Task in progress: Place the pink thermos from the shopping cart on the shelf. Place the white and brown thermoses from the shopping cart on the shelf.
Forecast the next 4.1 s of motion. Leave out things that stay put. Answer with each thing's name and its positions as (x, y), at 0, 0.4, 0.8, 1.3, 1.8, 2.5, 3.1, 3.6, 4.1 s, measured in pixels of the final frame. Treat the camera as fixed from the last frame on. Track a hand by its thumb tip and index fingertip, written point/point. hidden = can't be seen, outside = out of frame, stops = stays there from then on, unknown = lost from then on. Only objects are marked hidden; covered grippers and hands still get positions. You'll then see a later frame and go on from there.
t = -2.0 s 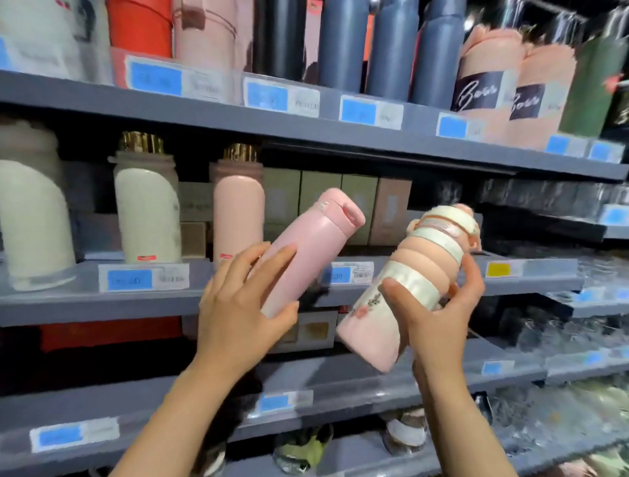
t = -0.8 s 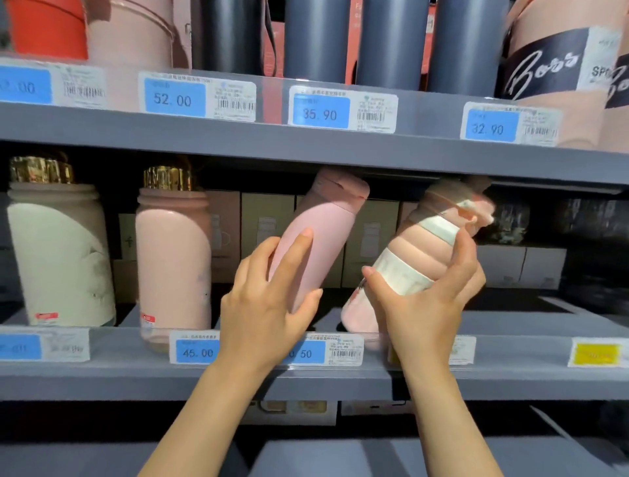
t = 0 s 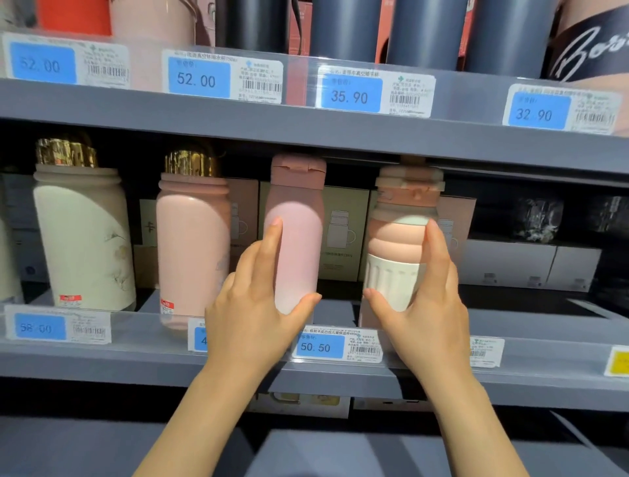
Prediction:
left hand: (318, 295)/(278, 217) (316, 287)/(278, 209) (317, 292)/(280, 221) (109, 432)/(113, 403) unknown
right hand: (368, 292)/(429, 223) (354, 290)/(412, 223) (354, 292)/(418, 226) (177, 423)/(184, 368) unknown

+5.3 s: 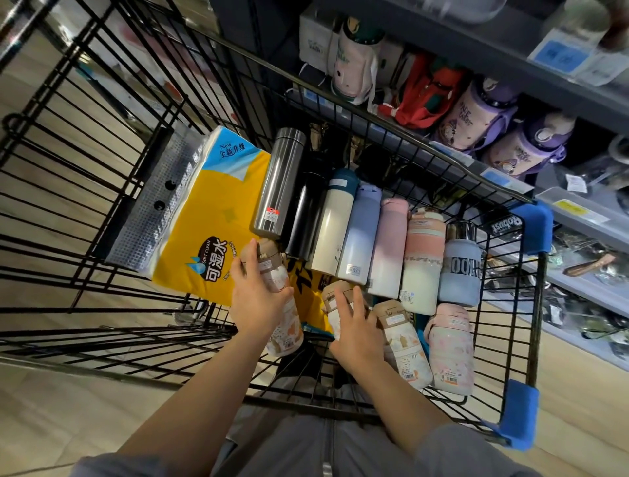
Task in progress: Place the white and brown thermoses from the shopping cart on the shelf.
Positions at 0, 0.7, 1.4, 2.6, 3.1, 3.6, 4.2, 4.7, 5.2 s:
tall white floral thermos with brown lid: (274, 297) (267, 282) outside hidden hidden hidden hidden hidden hidden
short white floral thermos with brown lid: (344, 320) (353, 300) outside hidden hidden hidden hidden hidden hidden
left hand: (292, 287)/(253, 239) (286, 277)/(244, 223) outside unknown
right hand: (336, 341)/(338, 285) (343, 325)/(353, 259) unknown

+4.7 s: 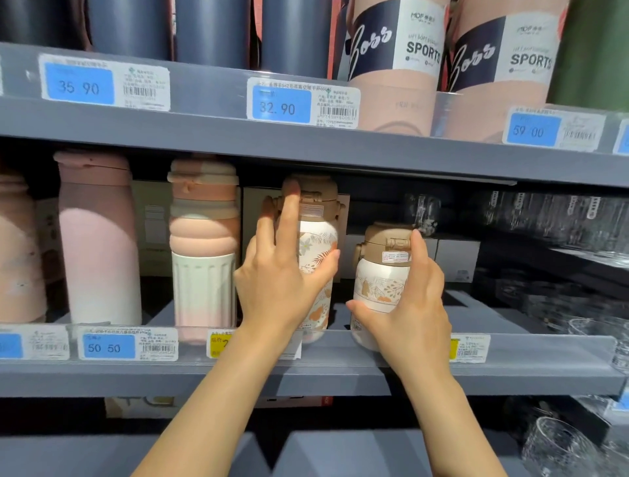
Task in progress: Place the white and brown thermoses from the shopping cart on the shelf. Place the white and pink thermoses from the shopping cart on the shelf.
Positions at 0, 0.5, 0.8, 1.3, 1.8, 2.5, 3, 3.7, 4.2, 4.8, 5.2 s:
left hand: (335, 247)/(290, 190) (334, 277)/(285, 209) (334, 280)/(290, 216) (334, 280)/(288, 215) (328, 284)/(270, 226) unknown
right hand: (348, 306)/(413, 233) (353, 306)/(414, 235) (354, 303)/(412, 236) (355, 302)/(422, 233) (382, 309)/(423, 253) outside unknown

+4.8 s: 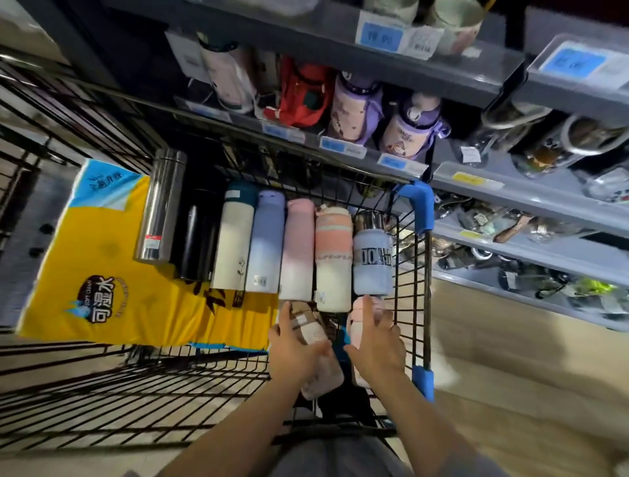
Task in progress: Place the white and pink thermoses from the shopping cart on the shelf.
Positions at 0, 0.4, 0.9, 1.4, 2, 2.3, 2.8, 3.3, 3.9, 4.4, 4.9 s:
short white patterned thermos with brown lid: (313, 349) (275, 337) (274, 337) (277, 327) (550, 353) outside hidden hidden hidden hidden hidden
short pink patterned thermos: (366, 339) (364, 341) (362, 342) (356, 326) outside outside hidden hidden hidden hidden hidden
left hand: (328, 341)/(285, 300) (294, 336)/(254, 288) (291, 336)/(252, 285) (295, 334)/(259, 274) (565, 372)/(518, 255) outside unknown
right hand: (346, 343)/(370, 294) (343, 347)/(380, 298) (343, 349)/(374, 294) (339, 343)/(367, 283) (593, 383)/outside outside unknown

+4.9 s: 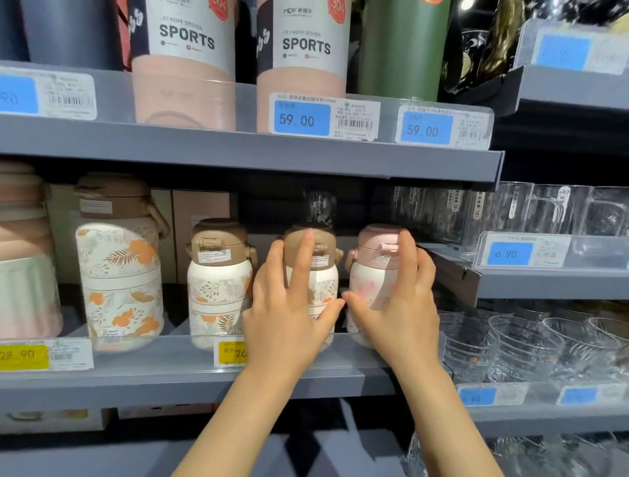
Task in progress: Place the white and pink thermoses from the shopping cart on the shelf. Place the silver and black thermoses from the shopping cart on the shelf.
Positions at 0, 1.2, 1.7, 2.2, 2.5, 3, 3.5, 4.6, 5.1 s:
short white patterned thermos with brown lid: (311, 285) (266, 305) hidden hidden hidden hidden hidden hidden hidden
short pink patterned thermos: (376, 283) (324, 314) hidden hidden hidden hidden hidden hidden hidden
left hand: (344, 300)/(307, 233) outside/(46, 458) unknown
right hand: (346, 296)/(402, 232) (150, 451)/(159, 420) outside unknown

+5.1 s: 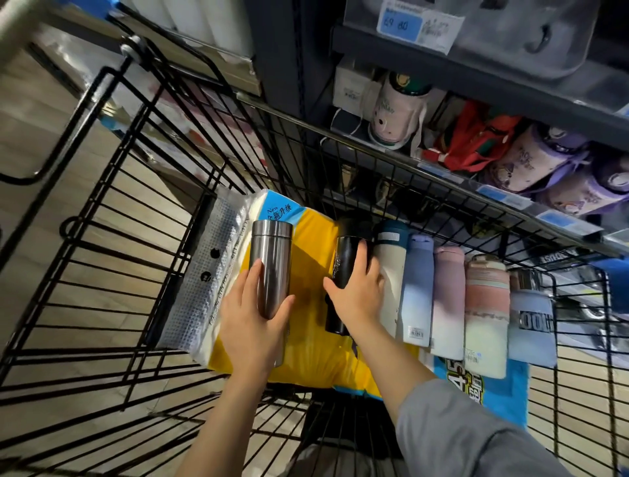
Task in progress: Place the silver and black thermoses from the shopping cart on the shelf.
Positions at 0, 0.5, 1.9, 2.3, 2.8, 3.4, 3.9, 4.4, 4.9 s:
silver steel thermos: (268, 285) (270, 286) outside outside outside outside outside outside outside
black thermos: (346, 275) (346, 274) outside outside outside outside outside outside outside
left hand: (292, 298)/(255, 261) (293, 297)/(259, 260) outside outside outside outside outside outside outside
right hand: (328, 273)/(367, 240) (330, 275)/(363, 236) outside outside outside outside outside outside outside

